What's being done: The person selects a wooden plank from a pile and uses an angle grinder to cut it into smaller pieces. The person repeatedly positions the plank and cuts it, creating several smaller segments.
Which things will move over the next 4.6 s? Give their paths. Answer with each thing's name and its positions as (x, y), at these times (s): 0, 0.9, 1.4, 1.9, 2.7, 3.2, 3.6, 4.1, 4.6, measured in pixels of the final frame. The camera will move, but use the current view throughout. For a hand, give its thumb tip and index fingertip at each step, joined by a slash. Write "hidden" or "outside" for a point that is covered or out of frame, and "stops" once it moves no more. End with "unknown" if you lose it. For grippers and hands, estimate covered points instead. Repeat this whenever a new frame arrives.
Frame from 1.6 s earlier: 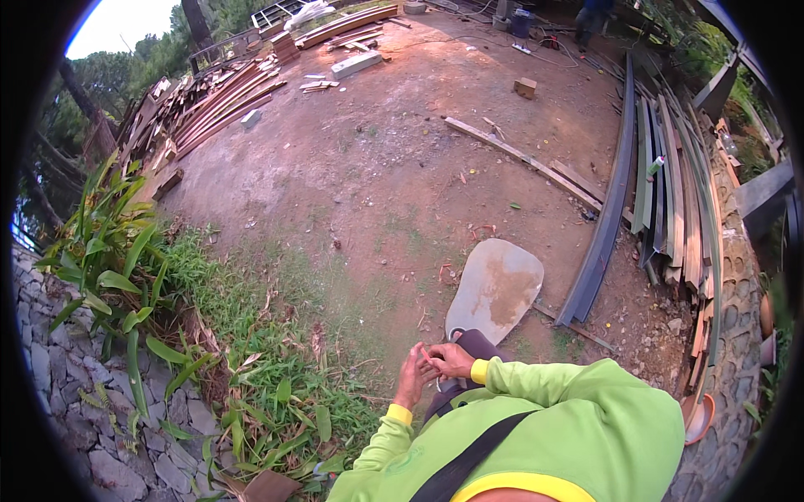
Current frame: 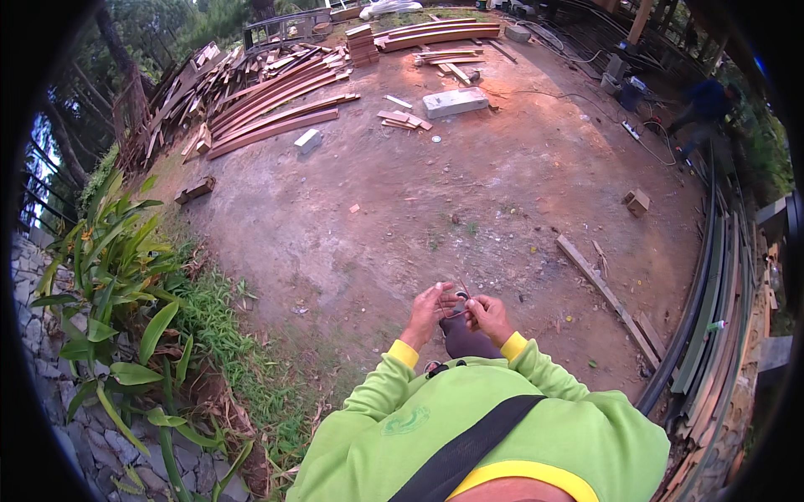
small red wire square: (459, 297) (409, 144) (391, 97) (390, 82) (390, 74) (385, 66) (388, 65) (399, 79) hidden
left hand: (438, 284)/(451, 287) (367, 176)/(376, 186) (336, 123)/(340, 134) (328, 135)/(330, 147) (328, 105)/(329, 116) (310, 102)/(311, 112) (315, 100)/(315, 110) (325, 92)/(325, 102) (331, 81)/(330, 90)
right hand: (468, 300)/(463, 308) (423, 139)/(422, 147) (400, 95)/(398, 102) (397, 75)/(395, 80) (397, 68)/(396, 71) (391, 63)/(389, 68) (394, 63)/(392, 67) (403, 77)/(403, 82) (411, 83)/(413, 88)

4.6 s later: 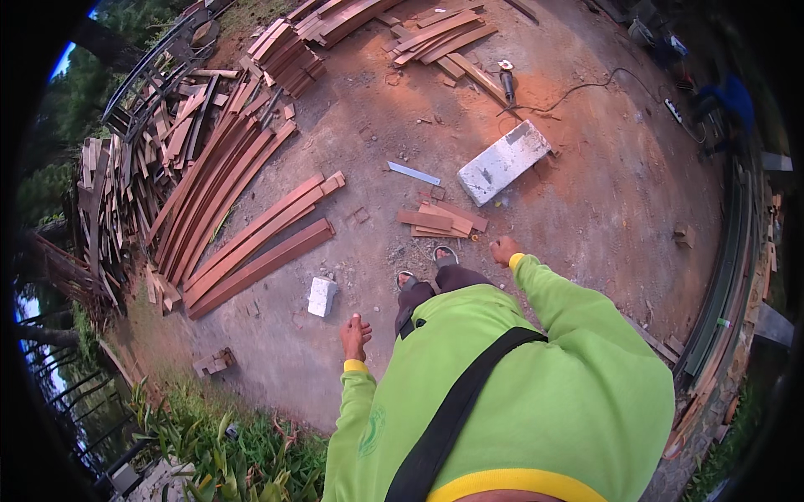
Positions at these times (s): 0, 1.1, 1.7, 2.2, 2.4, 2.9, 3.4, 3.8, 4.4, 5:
left hand: (357, 312)/(361, 317) (367, 329)/(373, 330) (345, 325)/(352, 329) (359, 319)/(364, 322) (354, 310)/(360, 315) (367, 309)/(373, 316) (370, 291)/(374, 296) (367, 263)/(369, 270) (317, 148)/(320, 158) (356, 174)/(348, 185)
right hand: (489, 244)/(493, 250) (457, 255)/(463, 252) (455, 280)/(459, 273) (453, 281)/(458, 274) (456, 279)/(461, 273) (476, 277)/(480, 276) (477, 270)/(481, 270) (476, 256)/(482, 260) (434, 165)/(448, 159) (445, 130)/(453, 127)

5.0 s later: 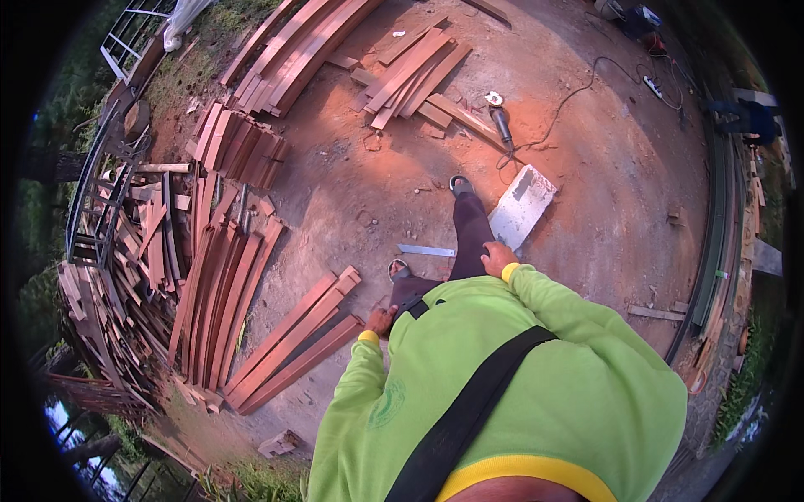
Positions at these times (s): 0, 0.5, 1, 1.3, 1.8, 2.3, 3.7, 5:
long reddish wooden plank: (289, 339) (289, 339) (289, 339) (289, 339) (289, 339) (289, 339) (310, 329) (324, 300)
bunch of light reddish planks: (285, 329) (285, 329) (285, 329) (285, 329) (285, 329) (285, 329) (305, 320) (331, 279)
left hand: (396, 308)/(388, 315) (458, 304)/(458, 318) (491, 292)/(486, 301) (498, 284)/(494, 293) (440, 246)/(429, 245) (424, 232)/(417, 232) (339, 303)/(348, 305) (394, 220)/(391, 218)
right hand: (481, 258)/(485, 246) (524, 223)/(524, 223) (548, 218)/(548, 218) (554, 213)/(554, 213) (489, 165)/(480, 160) (448, 163)/(439, 162) (461, 132)/(455, 129) (445, 137)/(442, 134)

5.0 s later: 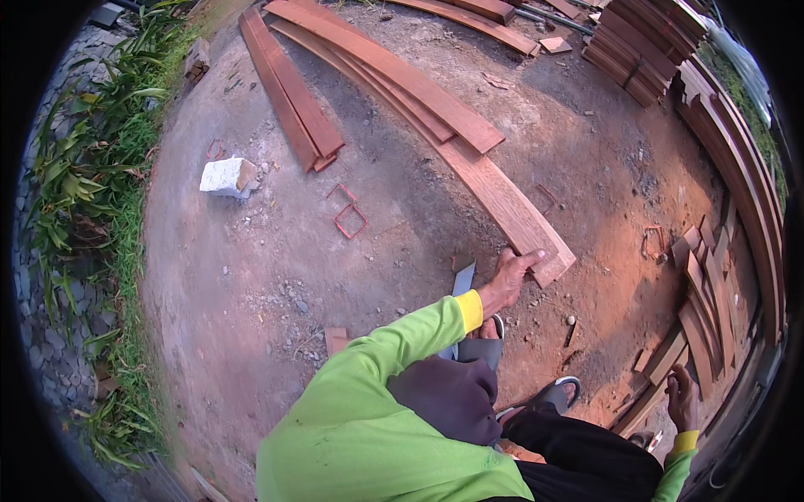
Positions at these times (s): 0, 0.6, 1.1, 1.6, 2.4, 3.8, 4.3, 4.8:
long reddish wooden plank: (371, 75) (450, 117) (440, 121) (440, 121) (440, 121) (440, 121) (446, 156) (473, 166)
bunch of light reddish planks: (415, 103) (476, 138) (464, 133) stops
bunch of dark red-brown planks: (291, 92) (291, 92) (291, 92) (291, 92) (281, 98) (406, 159) (426, 172) (426, 172)
left hand: (540, 253)/(535, 244) (586, 319)/(587, 303) (446, 168)/(438, 155) (373, 194)/(356, 189) (323, 145)/(287, 165) (507, 264)/(469, 260) (478, 251)/(473, 267) (499, 230)/(498, 232)
right hand: (673, 378)/(674, 368) (676, 380)/(676, 373) (658, 385)/(659, 375) (556, 230)/(559, 201) (477, 198)/(485, 155) (533, 198)/(548, 172) (523, 270)/(542, 233) (556, 289)/(573, 245)

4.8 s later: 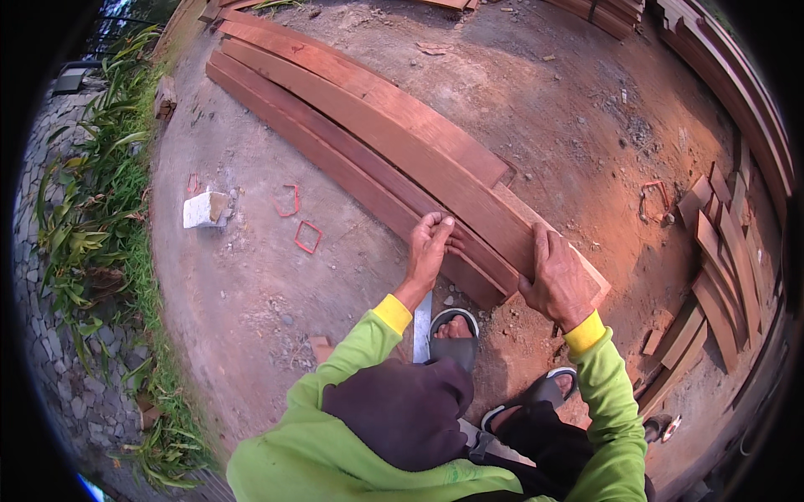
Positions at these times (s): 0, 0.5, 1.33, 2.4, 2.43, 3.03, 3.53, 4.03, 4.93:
angle grinder with toothed blade: (658, 428) (658, 428) (658, 428) (658, 428) (658, 428) (658, 428) (658, 428) (644, 439) (651, 465)
long reddish wooden plank: (408, 153) (534, 208) (740, 248) (605, 280) (603, 282) (633, 296) (640, 303) (633, 309) (643, 364)
left hand: (449, 219)/(452, 219) (434, 182)/(438, 131) (615, 239)/(675, 198) (573, 278)/(594, 253) (574, 282)/(595, 257) (607, 310)/(636, 292) (619, 315)/(645, 297) (616, 316)/(642, 297) (639, 412)/(658, 390)
right hand: (526, 278)/(539, 224) (669, 386)/(688, 355) outside (537, 480)/(545, 481) (537, 481)/(545, 481) (560, 470)/(567, 468) (610, 455)/(610, 452) (644, 418)/(633, 421) (637, 447)/(633, 441)

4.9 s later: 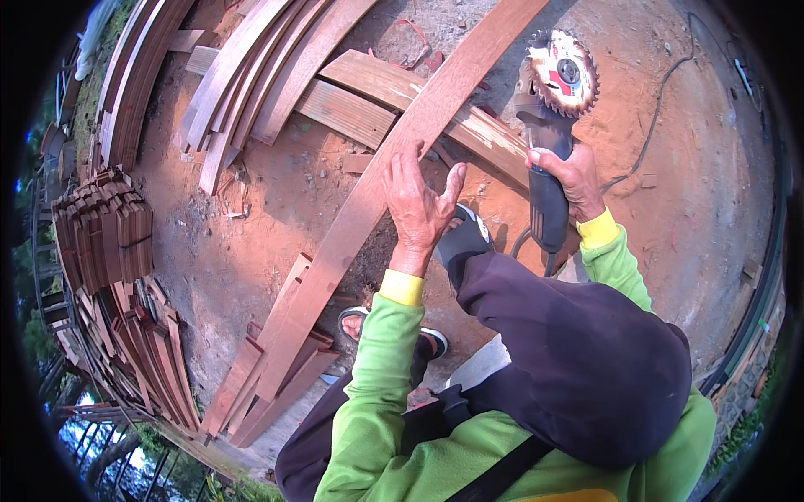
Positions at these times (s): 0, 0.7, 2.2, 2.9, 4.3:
angle grinder with toothed blade: (550, 148) (413, 195) (414, 185) (536, 145) (562, 108)
long reddish wooden plank: (367, 205) (367, 205) (367, 205) (368, 185) (409, 159)
left hand: (459, 169)/(420, 142) (422, 206)/(424, 179) (445, 192)/(424, 162) (386, 200)/(341, 171) (572, 199)/(520, 144)
right hand: (533, 153)/(532, 150) (522, 186)/(544, 145) (492, 187)/(515, 148) (533, 166)/(530, 158) (530, 151)/(528, 143)

